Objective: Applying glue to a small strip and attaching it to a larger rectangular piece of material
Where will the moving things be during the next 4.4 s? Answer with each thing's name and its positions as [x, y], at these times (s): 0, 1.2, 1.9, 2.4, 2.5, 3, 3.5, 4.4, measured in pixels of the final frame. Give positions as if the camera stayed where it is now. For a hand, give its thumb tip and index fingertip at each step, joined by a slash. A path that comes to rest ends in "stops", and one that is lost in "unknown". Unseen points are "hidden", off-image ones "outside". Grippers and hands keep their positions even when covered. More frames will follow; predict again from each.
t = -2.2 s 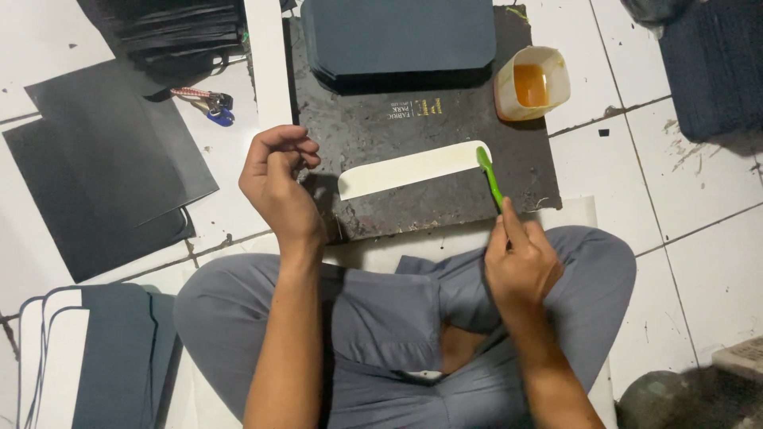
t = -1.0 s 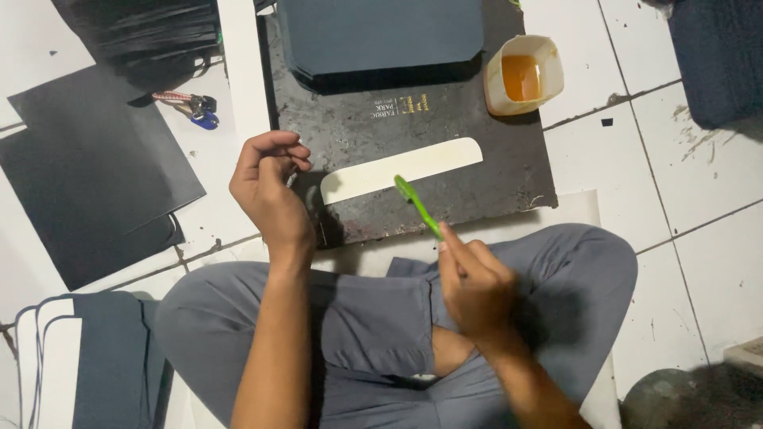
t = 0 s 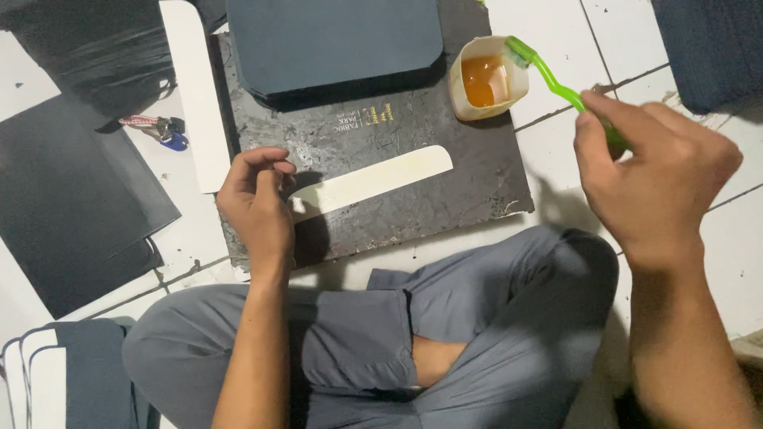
green toothbrush: [568, 95] [477, 190] [484, 200] [458, 211] [464, 208] [387, 242] [329, 231] [502, 152]
left hand: [273, 172]/[284, 154] [279, 177]/[289, 161] [275, 179]/[286, 160] [269, 179]/[280, 162] [270, 178]/[280, 161] [231, 181]/[235, 162] [160, 189]/[158, 170] [244, 186]/[253, 157]
right hand: [598, 107]/[596, 88] [500, 206]/[489, 197] [511, 214]/[500, 209] [472, 237]/[468, 224] [477, 233]/[474, 219] [398, 261]/[395, 246] [355, 247]/[338, 236] [519, 179]/[520, 160]

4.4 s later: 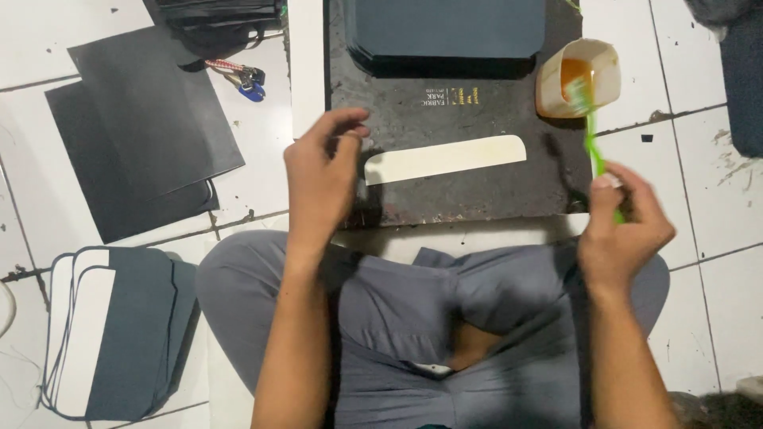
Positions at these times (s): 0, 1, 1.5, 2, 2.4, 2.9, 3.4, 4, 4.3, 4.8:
white strip with rounded corners: [445, 158] [464, 155] [475, 139] [323, 5] [297, 7] [286, 7] [299, 15] [344, 18] [458, 45] [509, 76]
dark blue rounded rectangular panel: [447, 20] [447, 20] [447, 20] [447, 20] [443, 7] [449, 14] [445, 168] [444, 165] [458, 167] [458, 167]
left hand: [353, 139]/[365, 113] [374, 161]/[371, 169] [380, 152]/[378, 156] [265, 97]/[273, 93] [258, 100]/[264, 89] [253, 102]/[258, 93] [255, 104]/[263, 100] [282, 110]/[289, 105] [375, 139]/[382, 137] [431, 184]/[433, 183]
right hand: [606, 180]/[610, 162] [615, 164]/[640, 143] [614, 176]/[634, 153] [481, 129]/[482, 120] [448, 59]/[437, 40] [470, 53]/[469, 53] [448, 206]/[446, 202] [440, 209]/[442, 204] [457, 191]/[455, 175] [449, 180]/[454, 181]

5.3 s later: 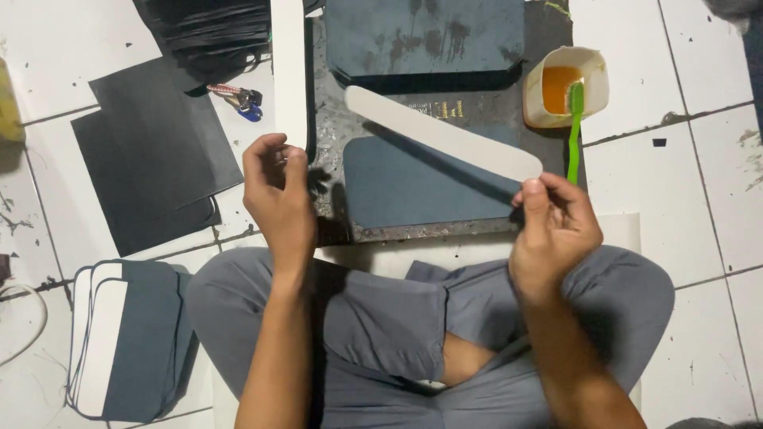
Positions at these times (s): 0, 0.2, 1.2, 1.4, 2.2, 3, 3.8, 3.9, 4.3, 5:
white strip with rounded corners: [444, 136] [446, 147] [436, 160] [436, 160] [426, 160] stops
left hand: [303, 150]/[287, 138] [327, 160]/[320, 147] [340, 176]/[341, 171] [343, 177]/[342, 175] [339, 178]/[343, 184] [344, 175]/[345, 186] stops
right hand: [534, 178]/[541, 173] [544, 171]/[550, 164] [525, 170]/[529, 163] [524, 171]/[528, 164] [515, 162]/[514, 165] [520, 163]/[520, 171] stops

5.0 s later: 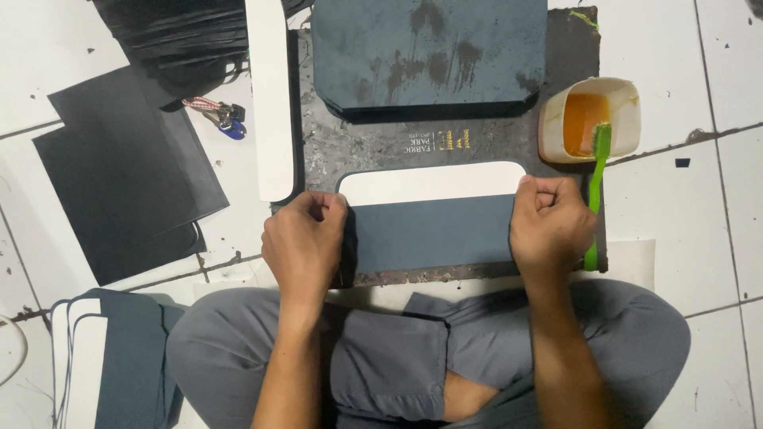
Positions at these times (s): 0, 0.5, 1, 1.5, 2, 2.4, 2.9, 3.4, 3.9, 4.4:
left hand: [336, 206]/[340, 214] [338, 205]/[340, 216] [337, 203]/[338, 213] [335, 204]/[337, 214] [335, 205]/[335, 214] [335, 210]/[323, 222] [328, 216]/[319, 206] [332, 196]/[316, 197] [330, 196]/[328, 183] [338, 185]/[322, 172]
right hand: [534, 182]/[535, 190] [528, 180]/[533, 192] [513, 208]/[522, 194] [515, 209]/[518, 191] [514, 208]/[516, 189] [512, 209]/[521, 187] [371, 232]/[368, 186] [460, 206]/[451, 159] [489, 206]/[529, 164] [544, 199]/[600, 167]

